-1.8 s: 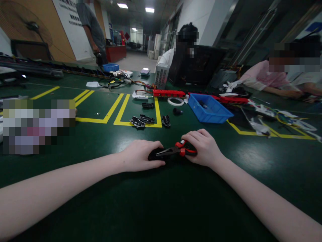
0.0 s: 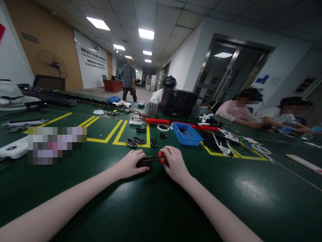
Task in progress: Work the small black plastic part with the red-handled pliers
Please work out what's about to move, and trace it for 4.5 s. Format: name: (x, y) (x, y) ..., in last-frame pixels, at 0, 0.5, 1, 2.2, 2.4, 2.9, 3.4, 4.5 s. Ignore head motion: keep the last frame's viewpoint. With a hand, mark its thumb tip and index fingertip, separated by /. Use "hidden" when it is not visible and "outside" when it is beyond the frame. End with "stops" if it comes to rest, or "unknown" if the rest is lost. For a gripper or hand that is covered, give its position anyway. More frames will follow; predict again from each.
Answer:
red-handled needle-nose pliers: (157, 158) (154, 166) (160, 162) (158, 164) (158, 164) (157, 166) stops
left hand: (149, 169)/(146, 163) (147, 171)/(148, 163) (142, 171)/(145, 161) (146, 167)/(146, 165) (146, 167)/(146, 165) (148, 172)/(152, 159) (148, 177)/(148, 166) (148, 175)/(145, 167)
right hand: (166, 162)/(159, 153) (152, 171)/(155, 164) (163, 158)/(161, 158) (160, 159)/(161, 163) (156, 164)/(161, 164) (154, 169)/(160, 165) stops

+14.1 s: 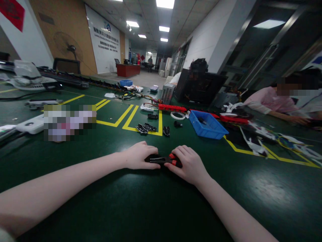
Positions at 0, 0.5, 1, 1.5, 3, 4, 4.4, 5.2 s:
red-handled needle-nose pliers: (169, 159) (169, 158) (169, 159) (169, 158) (170, 159) (172, 154) (170, 156) (175, 155)
right hand: (165, 163)/(172, 157) (167, 162)/(173, 156) (167, 162)/(173, 156) (167, 161)/(173, 155) (167, 162)/(172, 157) (170, 156)/(175, 152) (169, 159)/(169, 152) (177, 162)/(180, 148)

